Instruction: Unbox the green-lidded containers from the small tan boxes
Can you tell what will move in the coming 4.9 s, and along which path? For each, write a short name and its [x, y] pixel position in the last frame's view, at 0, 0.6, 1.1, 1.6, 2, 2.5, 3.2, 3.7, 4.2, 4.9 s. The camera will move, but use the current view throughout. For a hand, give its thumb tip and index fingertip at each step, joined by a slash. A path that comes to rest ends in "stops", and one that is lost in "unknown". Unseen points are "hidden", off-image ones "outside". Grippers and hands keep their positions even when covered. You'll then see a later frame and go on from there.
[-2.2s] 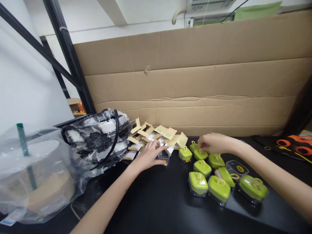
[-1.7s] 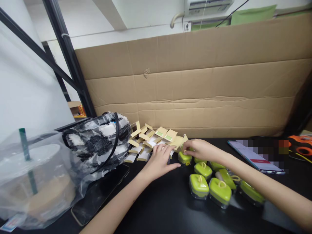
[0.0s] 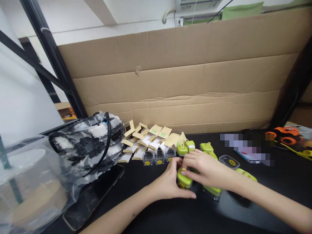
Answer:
green lid with loop: [184, 177] [181, 160] stops
green lid with loop: [213, 189] [213, 189] [213, 189] [208, 183] [188, 190] [181, 178] [208, 183] [217, 202] stops
green lid with loop: [196, 165] [196, 165] [196, 165] [196, 165] [196, 165] [196, 165] [196, 165] [196, 165] [197, 158] [187, 190]
clear container base: [183, 185] [151, 175] [148, 166] [146, 167] stops
clear container base: [212, 195] [212, 195] [212, 195] [207, 192] [189, 200] [177, 184] [169, 171] [165, 169] [162, 169] [157, 168]
clear container base: [196, 171] [196, 171] [196, 171] [196, 171] [196, 171] [196, 171] [196, 171] [196, 171] [197, 165] [185, 199]
left hand: [195, 200]/[185, 166] [151, 186]/[154, 171] [149, 175]/[149, 164] [180, 183]/[174, 171] [196, 217]/[191, 184] [190, 200]/[182, 169] [175, 183]/[170, 166] [171, 174]/[169, 158] [178, 179]/[180, 166] [194, 213]/[186, 180]
right hand: [182, 172]/[187, 175] [180, 153]/[185, 158] [181, 155]/[184, 158] [205, 181]/[209, 180] [186, 188]/[192, 186] [182, 173]/[187, 179] [206, 175]/[211, 180] [216, 164]/[210, 163] [195, 152]/[195, 155] [184, 181]/[193, 185]

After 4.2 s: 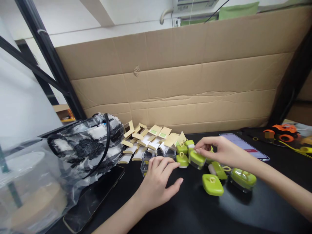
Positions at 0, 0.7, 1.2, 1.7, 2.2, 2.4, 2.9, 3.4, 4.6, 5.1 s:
green lid with loop: [182, 149] [182, 149] [182, 149] [182, 149] [182, 149] [182, 149] [182, 149] hidden [183, 171] [183, 197]
green lid with loop: [197, 157] [188, 190] [202, 169] [203, 171] [206, 177] stops
green lid with loop: [243, 177] [243, 177] [243, 177] [242, 178] [241, 178] [250, 177] [180, 189] [179, 175] hidden hidden
clear container base: [196, 164] [187, 198] [180, 169] [171, 164] [171, 165] [171, 168] [170, 165] stops
clear container base: [242, 186] [242, 186] [242, 186] [241, 186] [240, 186] [250, 184] [180, 196] [161, 192] [142, 184] [142, 184]
left hand: [179, 179]/[180, 166] [195, 212]/[187, 179] [186, 182]/[184, 163] [175, 174]/[175, 159] [170, 167]/[174, 154] [172, 169]/[178, 160] [189, 210]/[186, 174] [164, 208]/[163, 181] [166, 199]/[156, 159] [189, 225]/[183, 187]
right hand: [195, 152]/[194, 155] [184, 180]/[193, 184] [196, 163]/[204, 166] [198, 167]/[203, 169] [245, 175]/[239, 175] [245, 168]/[247, 174] [186, 179]/[184, 189] [184, 167]/[182, 166] [179, 159]/[181, 161] [185, 177]/[181, 183]

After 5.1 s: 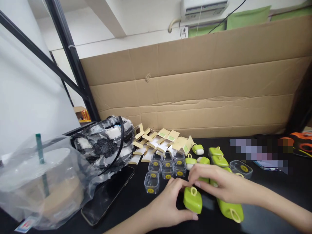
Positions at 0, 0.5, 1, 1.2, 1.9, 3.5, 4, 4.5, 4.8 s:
green lid with loop: [193, 200] [192, 145] [190, 153] stops
green lid with loop: [216, 153] [216, 153] [216, 153] [216, 153] [216, 153] [209, 141] [199, 171] [193, 173] [195, 173]
clear container base: [241, 169] [241, 169] [241, 169] [242, 164] [171, 190] hidden hidden hidden hidden
clear container base: hidden hidden hidden hidden hidden [206, 145] [198, 181] [193, 185] [193, 183]
left hand: [200, 228]/[192, 190] [197, 152]/[190, 141] [196, 149]/[188, 144] [186, 145]/[182, 139] [164, 199]/[168, 160] unknown
right hand: [196, 179]/[191, 185] [199, 141]/[198, 138] [246, 175]/[221, 148] [251, 173]/[229, 156] [172, 207]/[171, 185] [208, 134]/[208, 134] [199, 162]/[198, 165] [193, 165]/[193, 168] [193, 163]/[192, 166]

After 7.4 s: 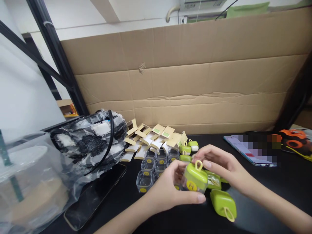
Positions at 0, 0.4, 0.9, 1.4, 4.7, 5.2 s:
green lid with loop: [196, 175] [198, 176] [225, 146] [214, 151] hidden [226, 174]
clear container base: [194, 185] [196, 187] [128, 159] [135, 166] stops
white rounded insert: hidden hidden [221, 152] [210, 156] hidden hidden
left hand: [208, 203]/[195, 173] [208, 203]/[196, 175] [130, 167]/[133, 152] [134, 177]/[136, 153] unknown
right hand: [200, 163]/[196, 160] [200, 162]/[201, 164] [233, 137]/[230, 137] [217, 141]/[216, 142] unknown

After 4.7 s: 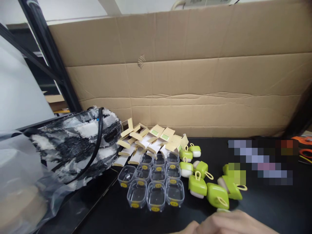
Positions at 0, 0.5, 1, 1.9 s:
green lid with loop: hidden [242, 198] [231, 170] [223, 149]
white rounded insert: hidden hidden [207, 226] [205, 160]

